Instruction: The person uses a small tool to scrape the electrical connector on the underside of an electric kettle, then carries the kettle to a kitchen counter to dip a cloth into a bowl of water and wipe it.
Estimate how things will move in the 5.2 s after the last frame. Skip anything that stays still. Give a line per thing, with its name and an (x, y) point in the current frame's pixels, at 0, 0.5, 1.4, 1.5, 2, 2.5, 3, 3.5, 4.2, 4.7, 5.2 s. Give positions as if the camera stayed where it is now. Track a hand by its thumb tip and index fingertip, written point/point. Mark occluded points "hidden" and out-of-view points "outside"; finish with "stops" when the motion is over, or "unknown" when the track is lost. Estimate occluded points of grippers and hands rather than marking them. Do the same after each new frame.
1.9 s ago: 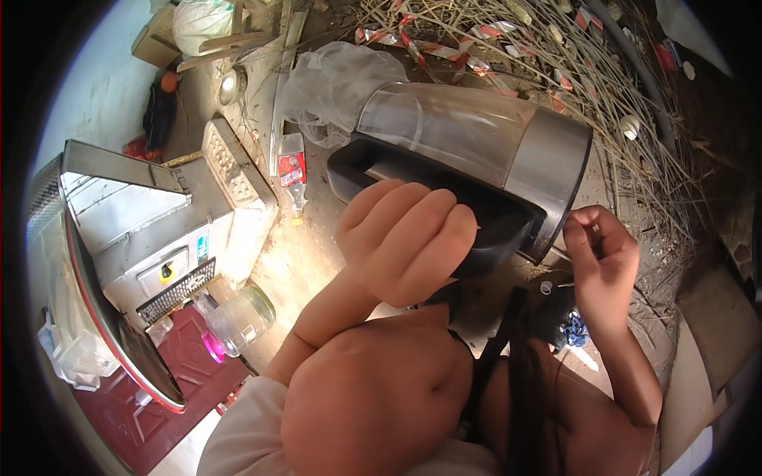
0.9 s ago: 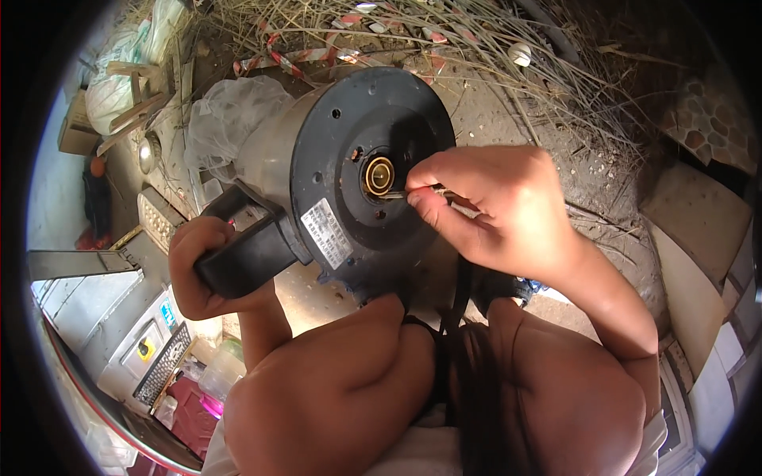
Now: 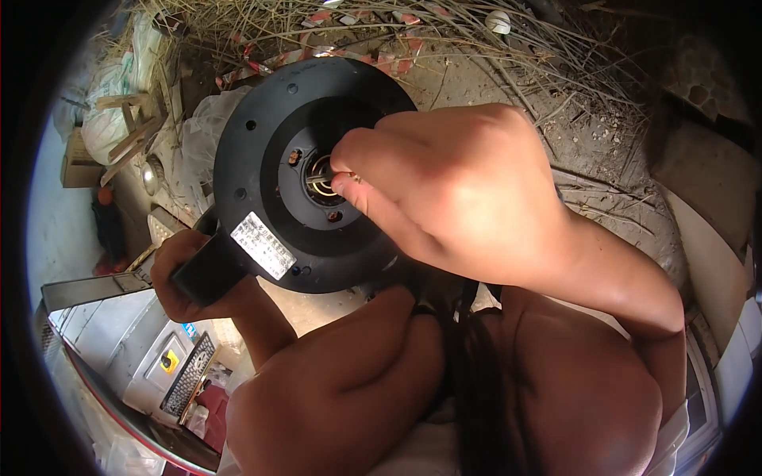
glass electric kettle with black base and handle: (316, 178) (309, 173) (333, 168) (311, 167) (335, 165) (339, 176) (326, 126) (309, 81) (373, 101) (358, 89) (374, 96)
small thin scraping stick: (324, 180) hidden hidden hidden hidden hidden (412, 71) (494, 67) (542, 57) (555, 60) (526, 64)
left hand: (188, 250)/(183, 234) (182, 254)/(179, 233) (188, 243)/(185, 221) (189, 244)/(184, 221) (207, 228)/(198, 213) (210, 218)/(200, 203) (228, 226)/(198, 205) (237, 172)/(236, 145) (268, 160)/(318, 198) (326, 182)/(359, 200) (334, 190)/(365, 205)
right hand: (362, 183)/(371, 163) (372, 182)/(373, 169) (400, 173)/(378, 155) (394, 160)/(369, 139) (373, 153)/(355, 133) (382, 157)/(378, 146) (444, 71)/(445, 76) (505, 76)/(496, 92) (551, 69)/(543, 75) (566, 63)/(559, 72) (532, 69)/(525, 76)

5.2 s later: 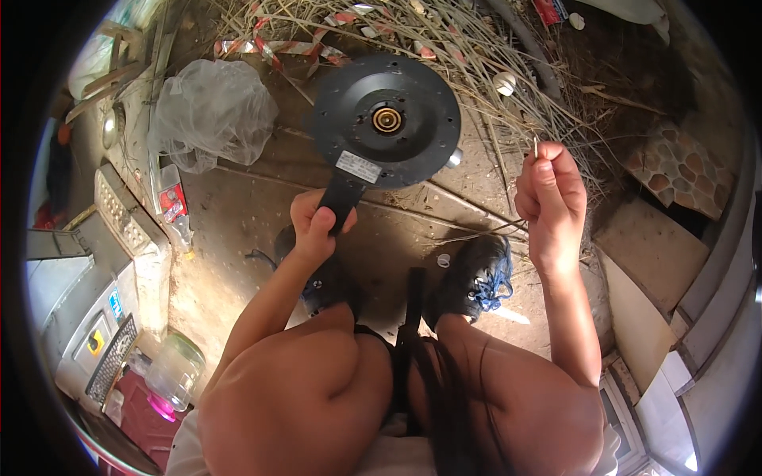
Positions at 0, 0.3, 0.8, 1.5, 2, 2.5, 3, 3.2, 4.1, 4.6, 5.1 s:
glass electric kettle with black base and handle: (383, 125) (400, 138) (402, 152) (406, 154) (404, 151) (403, 150) (404, 148) (406, 147) (403, 147) (395, 149) (401, 146)
small thin scraping stick: (536, 149) (479, 176) (452, 167) (428, 166) (438, 174) (418, 179) (395, 166) (397, 137) (392, 139) (395, 136) (406, 151)
left hand: (325, 209)/(341, 226) (344, 224)/(344, 231) (355, 232)/(352, 238) (374, 228)/(362, 228) (379, 224)/(360, 226) (378, 222)/(357, 228) (376, 222)/(359, 227) (377, 219)/(360, 225) (380, 222)/(362, 229) (379, 222)/(359, 226) (385, 220)/(363, 224)
right hand: (539, 155)/(531, 159) (490, 170)/(490, 172) (469, 165)/(465, 157) (451, 171)/(443, 161) (457, 176)/(450, 169) (441, 176)/(433, 168) (413, 159)/(406, 156) (414, 137)/(410, 133) stops

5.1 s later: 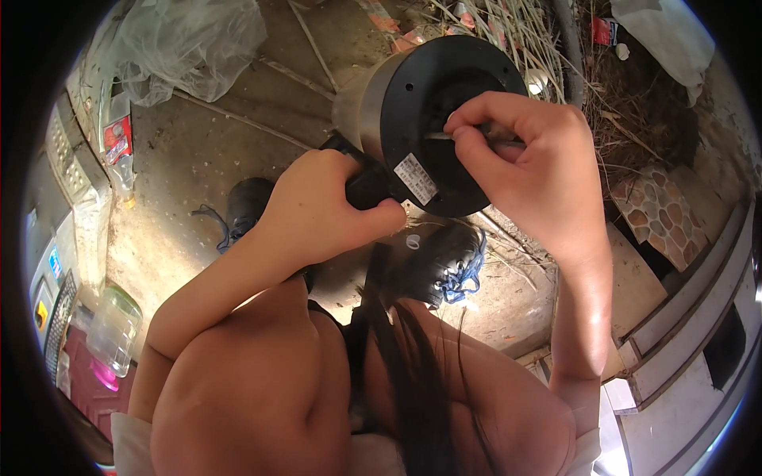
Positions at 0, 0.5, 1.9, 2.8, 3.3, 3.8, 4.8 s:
small thin scraping stick: (448, 137) (472, 103) (466, 105) (447, 109) (452, 104) (444, 106) hidden
left hand: (390, 211)/(355, 206) (383, 209)/(349, 203) (379, 203)/(346, 199) (369, 203)/(344, 187) (368, 201)/(340, 199) (371, 203)/(339, 200) (383, 202)/(338, 201)
right hand: (473, 123)/(466, 120) (497, 108)/(488, 101) (487, 105)/(497, 108) (453, 101)/(463, 101) (459, 93)/(470, 97) (463, 91)/(472, 94) (469, 93)/(482, 101)

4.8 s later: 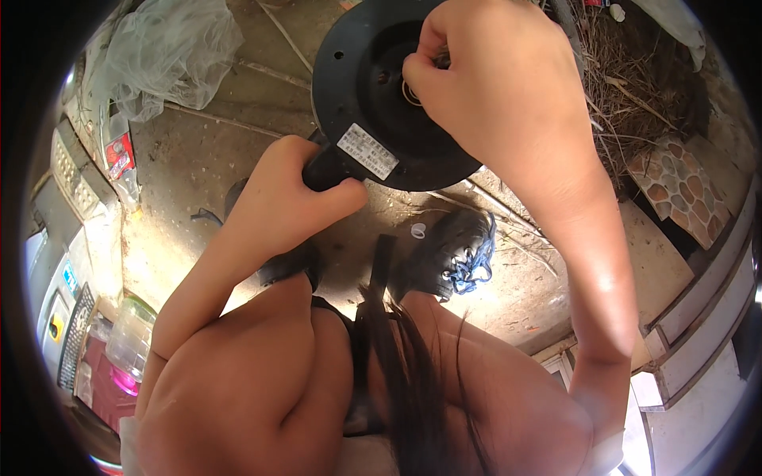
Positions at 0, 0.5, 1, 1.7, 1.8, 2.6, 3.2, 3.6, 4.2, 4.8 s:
small thin scraping stick: hidden hidden (440, 99) (433, 113) (428, 113) (413, 103) (410, 96) (396, 99) (493, 80) (478, 97)
left hand: (356, 184)/(316, 189) (350, 184)/(310, 192) (344, 183)/(309, 190) (343, 181)/(313, 183) (343, 180)/(313, 181) (341, 185)/(313, 176) (342, 186)/(317, 178) stops
right hand: (423, 49)/(441, 56) (417, 68)/(424, 72) (460, 100)/(467, 89) (455, 116)/(462, 121) (450, 114)/(458, 121) (439, 108)/(443, 116) (435, 100)/(442, 108) (428, 99)/(428, 98) (505, 85)/(497, 85) (499, 103)/(489, 91)

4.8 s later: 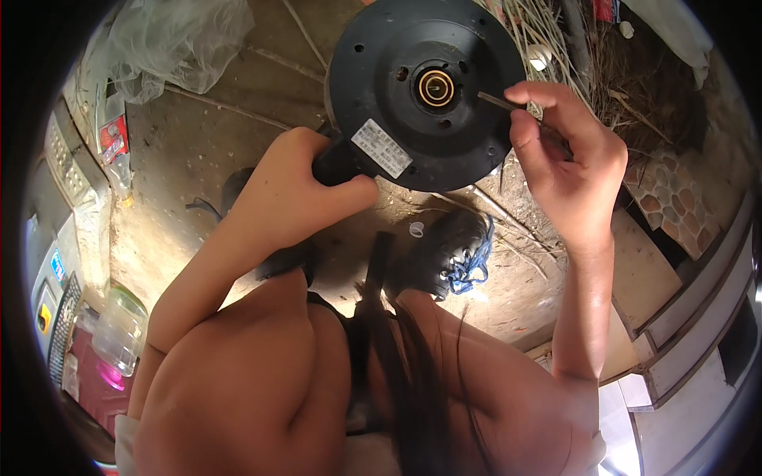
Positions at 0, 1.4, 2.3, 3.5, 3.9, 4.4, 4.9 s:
glass electric kettle with black base and handle: (425, 90) (437, 97) (433, 98) (435, 101) (435, 100) (438, 100) (440, 103)
small thin scraping stick: (502, 104) (498, 93) (533, 65) (488, 100) (497, 97) (486, 96) (484, 119)
left hand: (365, 179)/(329, 182) (398, 186)/(362, 174) (397, 178)/(355, 172) (388, 180)/(353, 184) (385, 182)/(348, 181) (388, 178)/(350, 178) (393, 182)/(357, 173)
right hand: (522, 112)/(514, 100) (523, 81)/(515, 76) (565, 61)/(553, 54) (519, 81)/(501, 79) (509, 103)/(515, 100) (510, 98)/(510, 95) (509, 118)/(507, 113)

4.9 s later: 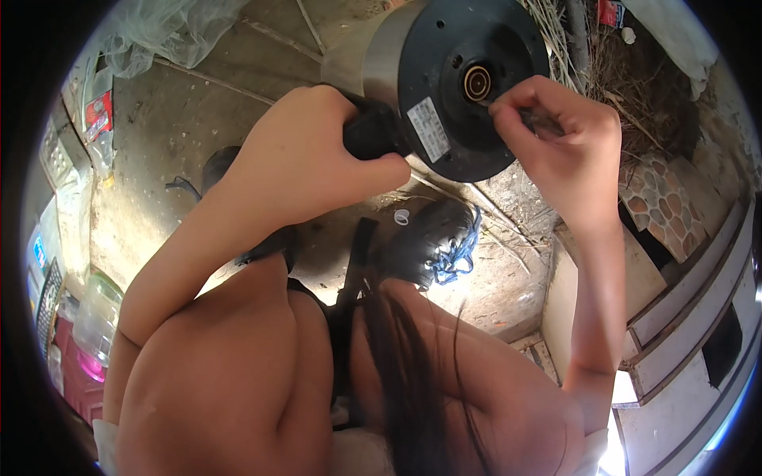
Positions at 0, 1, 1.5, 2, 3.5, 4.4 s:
glass electric kettle with black base and handle: (443, 83) (445, 82) (442, 80) (559, 41) (662, 143) (687, 173)
small thin scraping stick: (486, 105) (495, 87) (638, 138) (661, 191) hidden hidden
left hand: (389, 161)/(349, 151) (387, 161)/(346, 155) (324, 178)/(299, 178) (312, 70)/(324, 104) unknown
right hand: (511, 105)/(510, 100) (509, 99)/(521, 103) (643, 152)/(640, 145) (654, 203)/(655, 193) (623, 362)/(621, 290) (631, 392)/(629, 361)

